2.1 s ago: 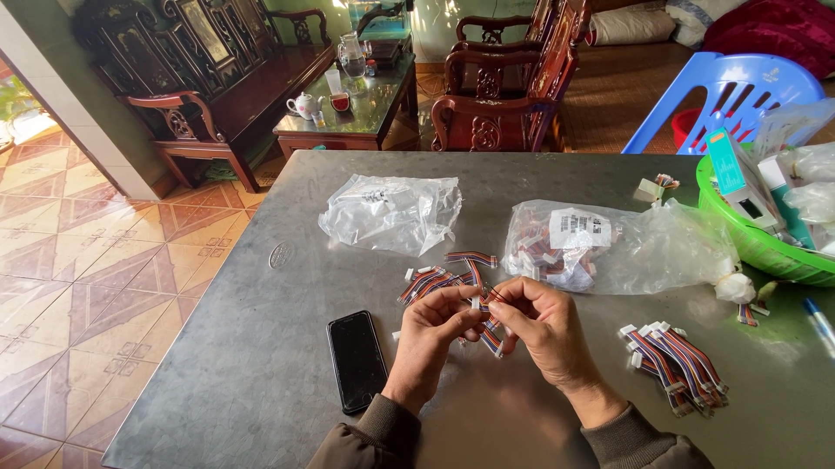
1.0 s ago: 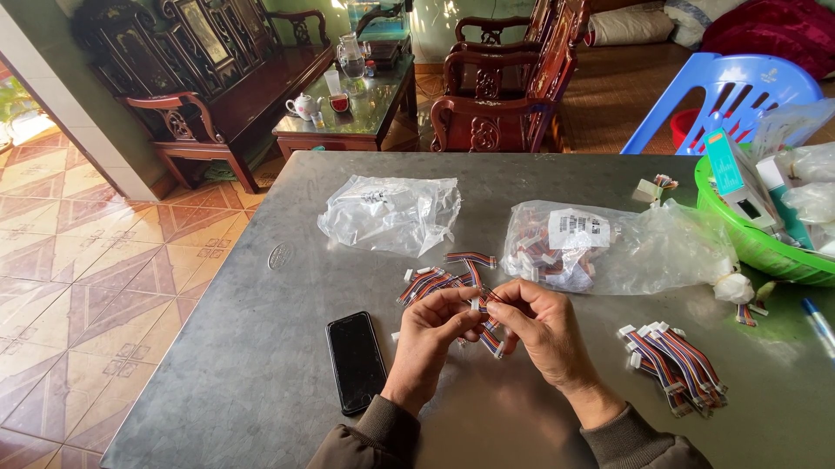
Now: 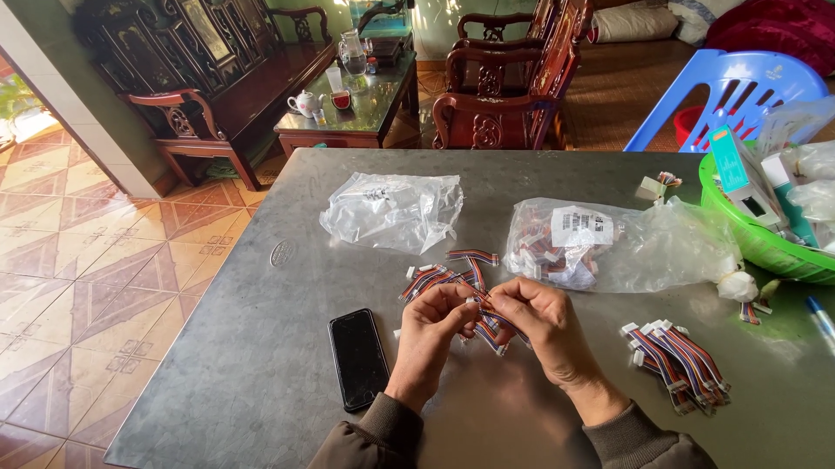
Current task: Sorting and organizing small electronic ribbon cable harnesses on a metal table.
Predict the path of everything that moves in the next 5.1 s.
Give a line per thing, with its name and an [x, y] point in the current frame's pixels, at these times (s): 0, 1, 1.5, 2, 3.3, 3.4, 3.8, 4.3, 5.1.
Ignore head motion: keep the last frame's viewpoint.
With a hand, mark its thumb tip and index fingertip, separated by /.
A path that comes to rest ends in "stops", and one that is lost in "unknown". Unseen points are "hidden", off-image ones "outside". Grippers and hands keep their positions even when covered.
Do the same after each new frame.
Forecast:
right hand: [497, 297]/[487, 311] [486, 305]/[486, 313] [493, 305]/[494, 315] [504, 307]/[508, 318] [499, 307]/[502, 316] stops

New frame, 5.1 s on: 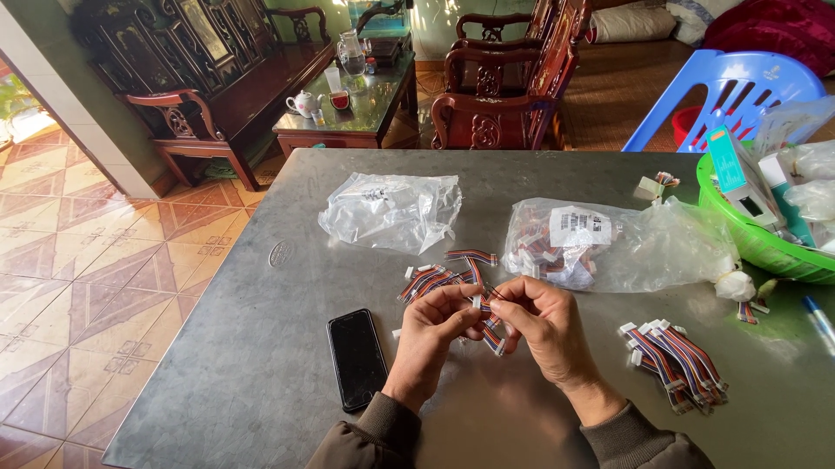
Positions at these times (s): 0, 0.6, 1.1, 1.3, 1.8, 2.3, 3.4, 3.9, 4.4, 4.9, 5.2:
left hand: [478, 310]/[482, 289] [478, 309]/[482, 291] [478, 309]/[482, 291] [478, 309]/[482, 290] [479, 310]/[482, 291] [477, 311]/[480, 294] [475, 299]/[476, 301] [476, 298]/[477, 304] [474, 301]/[474, 304] [478, 303]/[478, 308] [479, 313]/[481, 300]
right hand: [496, 302]/[497, 316] [493, 302]/[498, 316] [493, 303]/[495, 314] [492, 301]/[496, 315] [494, 302]/[497, 317] [517, 287]/[492, 301] [490, 304]/[487, 314] [490, 304]/[489, 315] [488, 310]/[489, 317] [494, 307]/[495, 317] [501, 307]/[502, 316]

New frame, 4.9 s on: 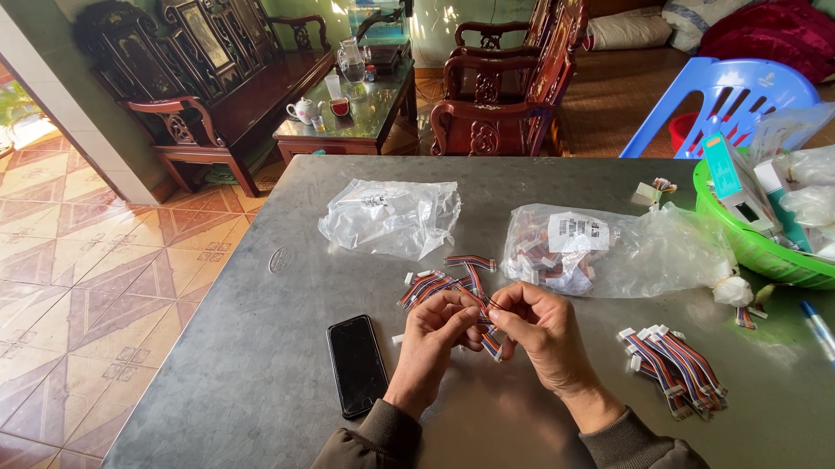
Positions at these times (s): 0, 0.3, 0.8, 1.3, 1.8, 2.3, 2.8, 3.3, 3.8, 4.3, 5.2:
left hand: [477, 309]/[477, 314] [479, 319]/[481, 306] [479, 318]/[483, 301] [480, 318]/[484, 300] [478, 316]/[481, 296] [479, 316]/[483, 296] [480, 316]/[483, 299] [479, 317]/[483, 298] [480, 316]/[484, 299] [480, 316]/[484, 299] [472, 308]/[477, 306]

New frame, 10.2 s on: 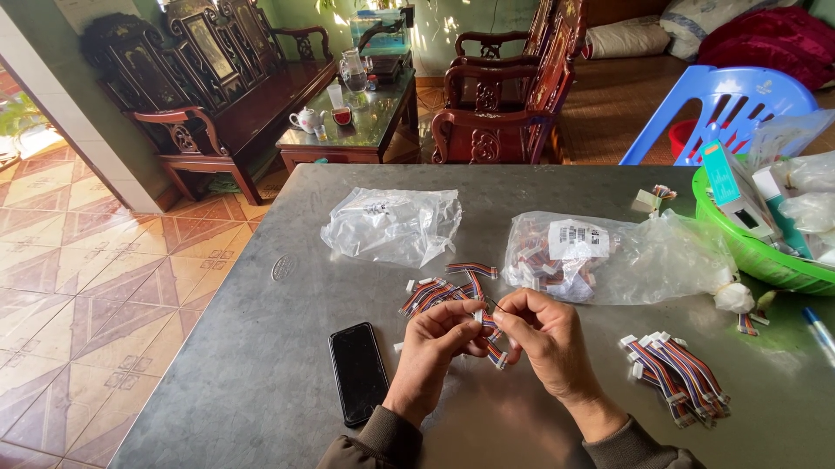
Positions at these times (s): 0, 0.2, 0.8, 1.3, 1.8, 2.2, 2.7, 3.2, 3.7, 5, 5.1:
left hand: [478, 323]/[484, 307] [478, 324]/[484, 308] [479, 323]/[484, 308] [472, 322]/[483, 308] [470, 310]/[476, 312] [472, 309]/[473, 320] [478, 314]/[480, 319] [478, 326]/[481, 309] stops

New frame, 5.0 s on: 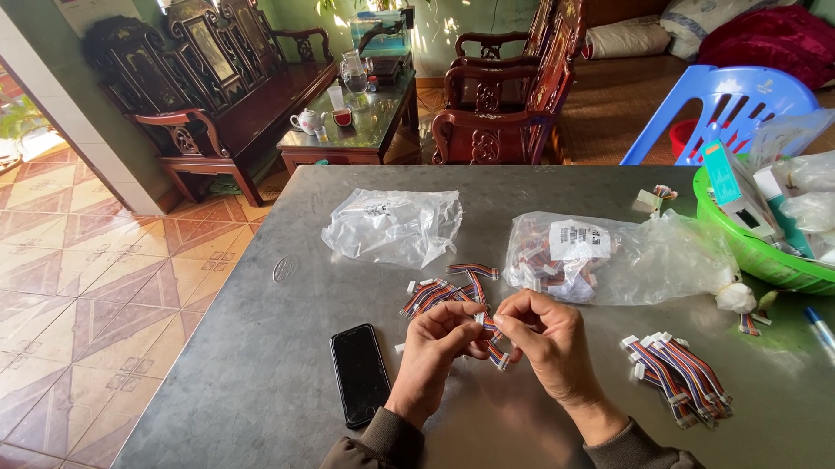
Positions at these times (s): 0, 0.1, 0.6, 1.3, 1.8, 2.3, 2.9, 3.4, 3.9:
multicolored ribbon cable with white connector: [493, 323] [493, 323] [491, 323] [483, 319] [488, 326] [648, 364] [660, 373] stops
multicolored ribbon cable: [494, 352] [494, 352] [494, 352] [494, 352] [494, 352] [494, 352] [494, 352] [475, 337] [468, 293]
left hand: [480, 325]/[482, 312] [480, 325]/[483, 312] [479, 324]/[484, 312] [466, 306]/[479, 303] [472, 311]/[479, 308] [456, 303]/[457, 296] [435, 299]/[441, 291] [440, 302]/[442, 292] [456, 306]/[460, 304]
right hand: [500, 319]/[504, 334] [500, 317]/[503, 333] [498, 319]/[497, 328] [493, 319]/[499, 334] [490, 322]/[497, 336] [640, 348]/[644, 355] [538, 342]/[539, 337] [481, 345]/[486, 341] [478, 298]/[483, 303]

